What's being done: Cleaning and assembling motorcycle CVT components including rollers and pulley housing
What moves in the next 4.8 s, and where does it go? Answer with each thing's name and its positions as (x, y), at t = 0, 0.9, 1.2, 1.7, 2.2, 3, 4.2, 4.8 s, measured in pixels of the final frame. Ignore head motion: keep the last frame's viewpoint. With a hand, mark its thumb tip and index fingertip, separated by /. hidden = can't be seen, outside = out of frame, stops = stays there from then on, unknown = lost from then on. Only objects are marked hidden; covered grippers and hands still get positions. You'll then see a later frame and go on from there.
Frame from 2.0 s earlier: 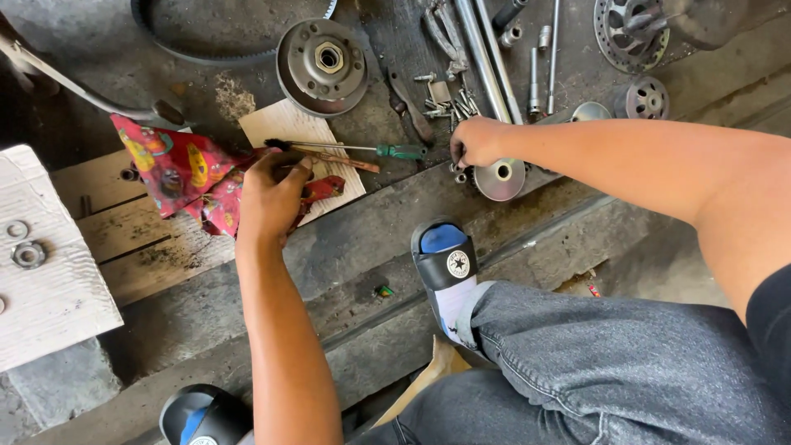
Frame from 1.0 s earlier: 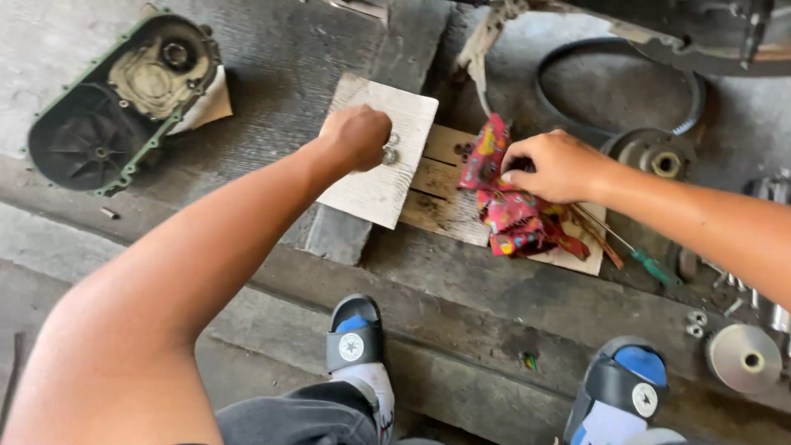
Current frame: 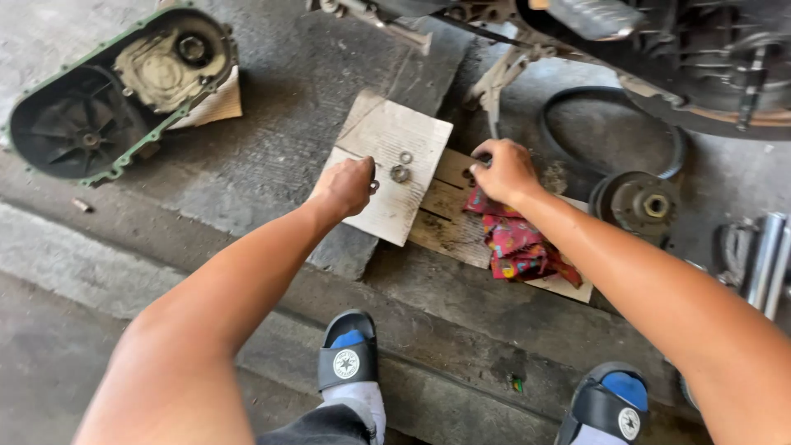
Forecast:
red patterned rag: (517, 241) (538, 223) (580, 243) outside outside (589, 282) (723, 299) (621, 295)
large flat metal washer: (373, 185) (507, 206) (647, 228) outside (691, 284) outside (769, 391) (735, 283)
left hand: (372, 191)/(364, 179) (495, 183)/(494, 176) (557, 187)/(543, 177) (624, 310)/(629, 292) (634, 267)/(637, 252) (675, 218)/(656, 211) (632, 324)/(634, 309) (635, 238)/(623, 239)
right hand: (478, 168)/(476, 158) (583, 185)/(561, 179) (660, 184)/(635, 200) outside outside (654, 264)/(630, 255) (740, 248)/(687, 207) (619, 339)/(646, 211)

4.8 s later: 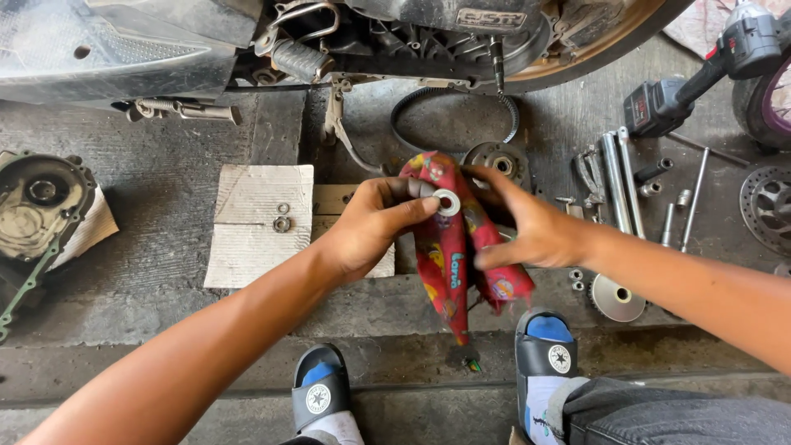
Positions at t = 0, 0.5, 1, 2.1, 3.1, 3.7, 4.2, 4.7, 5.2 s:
red patterned rag: (455, 247) (489, 239) (478, 169) (523, 165) (472, 237) (466, 234) (467, 239) (486, 203) (470, 242)
large flat metal washer: (445, 203) (447, 260) (453, 203) (436, 177) (449, 229) (446, 225) (437, 223) (447, 215) (443, 228)
left hand: (439, 200)/(440, 204) (438, 255)/(442, 255) (445, 199)/(449, 201) (425, 186)/(426, 187) (444, 241)/(448, 232) (439, 236)/(446, 231) (429, 221)/(433, 227) (431, 227)/(432, 225) (435, 234)/(436, 227)
right hand: (466, 282)/(452, 177) (504, 208)/(458, 201) (450, 214)/(451, 153) (524, 157)/(520, 115) (487, 246)/(458, 224) (483, 239)/(452, 216) (476, 247)/(447, 234) (501, 218)/(474, 177) (483, 243)/(453, 232)

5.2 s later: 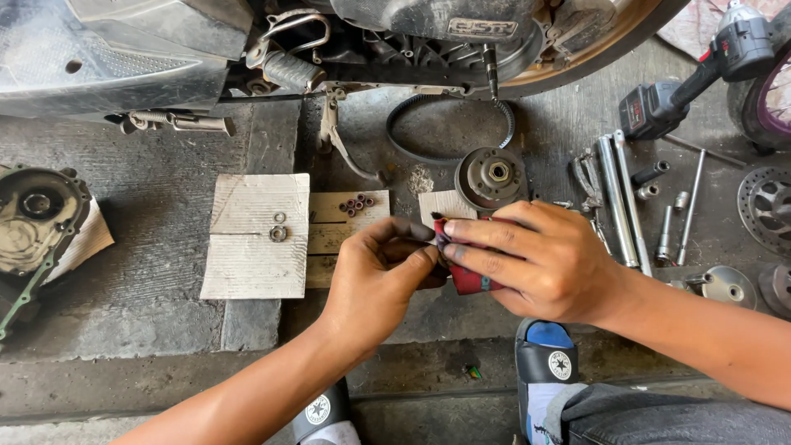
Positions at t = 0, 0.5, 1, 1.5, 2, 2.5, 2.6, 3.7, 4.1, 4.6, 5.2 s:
red patterned rag: (467, 262) (501, 248) (474, 262) (483, 242) (477, 261) (471, 245) (466, 261) (479, 248) (473, 259) (469, 249) (468, 248)
large flat metal washer: (440, 247) (463, 248) (447, 253) (451, 241) (444, 245) (441, 240) (440, 248) (447, 247) (442, 245) (438, 237) (442, 254)
left hand: (432, 253)/(433, 246) (442, 252)/(448, 257) (438, 254)/(446, 261) (436, 249)/(444, 254) (432, 247)/(439, 257) (426, 246)/(434, 253) (427, 249)/(435, 255) (432, 253)/(438, 256) (430, 249)/(436, 254) (421, 244)/(430, 251) (433, 254)/(444, 268)
right hand: (480, 262)/(449, 253) (483, 235)/(477, 226) (481, 269)/(457, 251) (490, 249)/(465, 224) (485, 274)/(459, 256) (483, 253)/(454, 235) (478, 272)/(447, 254) (479, 254)/(461, 233) (480, 265)/(457, 251) (471, 258)/(452, 238) (460, 266)/(446, 242)

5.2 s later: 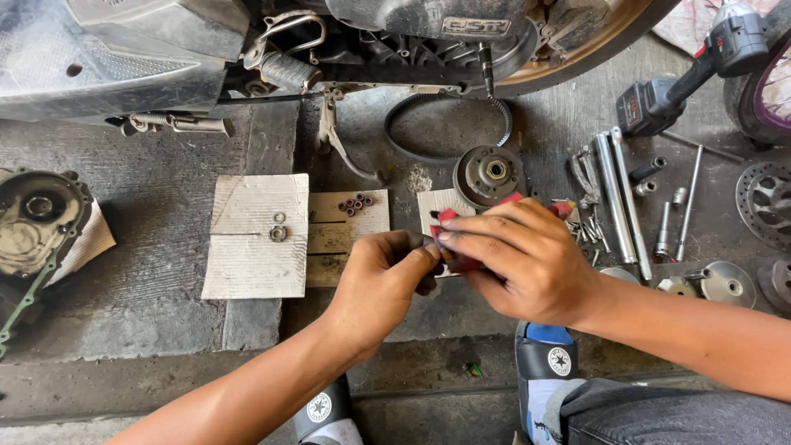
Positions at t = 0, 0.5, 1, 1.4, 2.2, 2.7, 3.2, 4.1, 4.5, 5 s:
red patterned rag: (467, 245) (473, 273) (444, 274) (439, 283) (408, 280) (409, 288) (442, 266) (446, 242) (446, 231) (444, 246)
large flat metal washer: (441, 251) (463, 228) (489, 245) (458, 254) (532, 276) (554, 282) (554, 282) (554, 282) (554, 282) hidden
small metal ring washer: (279, 218) (279, 218) (279, 218) (279, 218) (279, 218) (279, 218) (279, 218) (302, 202) (313, 194) (418, 206)
left hand: (433, 251)/(444, 265) (468, 265)/(448, 228) (443, 268)/(443, 235) (436, 280)/(438, 258) (410, 270)/(396, 259) (413, 275)/(397, 265) (427, 266)/(414, 245) (264, 224)/(262, 223) (307, 197)/(306, 196) (412, 213)/(413, 215)
right hand: (459, 263)/(446, 239) (459, 240)/(445, 221) (468, 248)/(453, 244) (462, 256)/(462, 246) (574, 273)/(573, 272) (568, 268)/(567, 266) (438, 260)/(420, 236) (437, 230)/(432, 206) (438, 217)/(428, 184) (445, 220)/(413, 172)

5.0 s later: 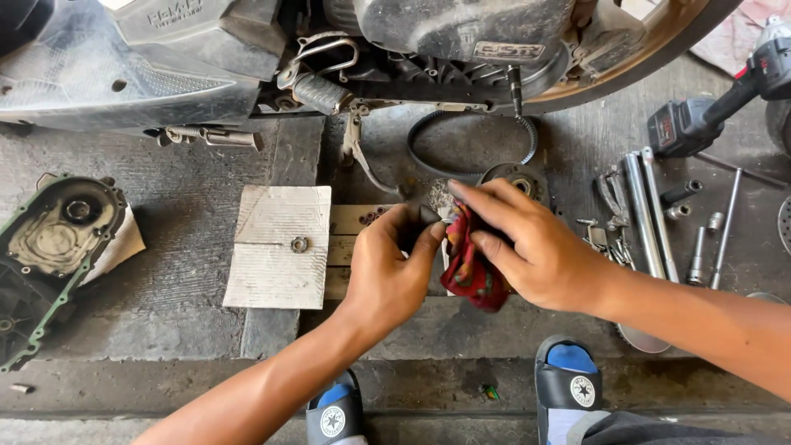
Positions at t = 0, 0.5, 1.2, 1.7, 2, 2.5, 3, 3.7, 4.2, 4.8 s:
red patterned rag: (470, 262) (483, 271) (490, 292) (492, 310) (483, 265) (485, 283) (487, 261) (496, 256) (482, 258) (479, 266)
small metal ring washer: (445, 222) (468, 228) (456, 242) (454, 241) (455, 238) (465, 240) (469, 244) (476, 249) (470, 251) (466, 248)
left hand: (439, 229)/(440, 231) (459, 242)/(459, 241) (452, 258)/(447, 255) (440, 241)/(439, 239) (446, 246)/(442, 251) (461, 259)/(456, 233) (478, 267)/(447, 250) (459, 255)/(451, 233) (459, 253)/(460, 238) (462, 262)/(445, 235)
right hand: (471, 237)/(441, 191) (474, 235)/(469, 223) (471, 245)/(464, 239) (471, 264)/(460, 259) (475, 248)/(459, 215) (471, 245)/(473, 216) (483, 249)/(471, 242) (499, 247)/(490, 240) (483, 257)/(475, 250) (484, 262)/(474, 250)

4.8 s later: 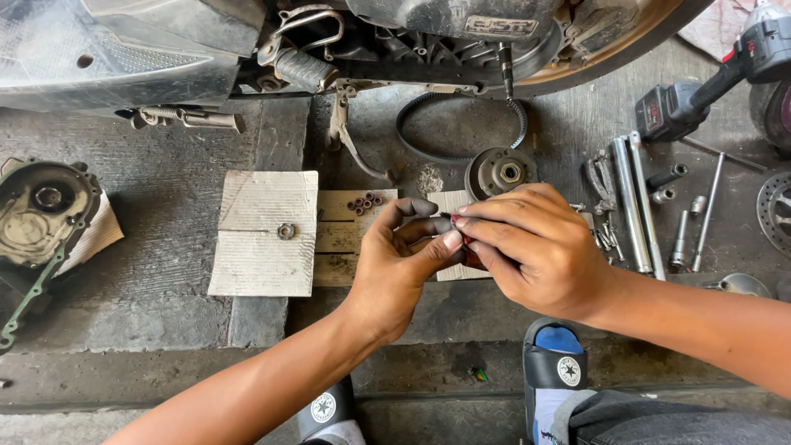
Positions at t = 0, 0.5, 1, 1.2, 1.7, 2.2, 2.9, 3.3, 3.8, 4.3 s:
red patterned rag: (470, 245) (494, 267) (481, 246) (475, 249) (477, 253) (474, 256) (486, 244) (483, 243) (482, 253) (485, 269)
small metal ring washer: (456, 227) (450, 224) (460, 229) (453, 230) (457, 236) (459, 238) (466, 244) (457, 237) (461, 240) (451, 222)
left hand: (452, 241)/(434, 214) (438, 228)/(437, 227) (447, 242)/(451, 235) (450, 242)/(453, 234) (455, 252)/(465, 235) (454, 250)/(461, 250) (469, 259)/(461, 231) (465, 252)/(456, 222) (465, 255)/(458, 230) (462, 239)/(448, 223)
right hand: (474, 241)/(465, 228) (495, 254)/(475, 250) (488, 241)/(474, 230) (477, 244)/(467, 234) (476, 248)/(467, 242) (469, 259)/(470, 256) (483, 231)/(476, 234) (477, 243)/(470, 252) (479, 237)/(473, 246) (478, 245)/(473, 244)

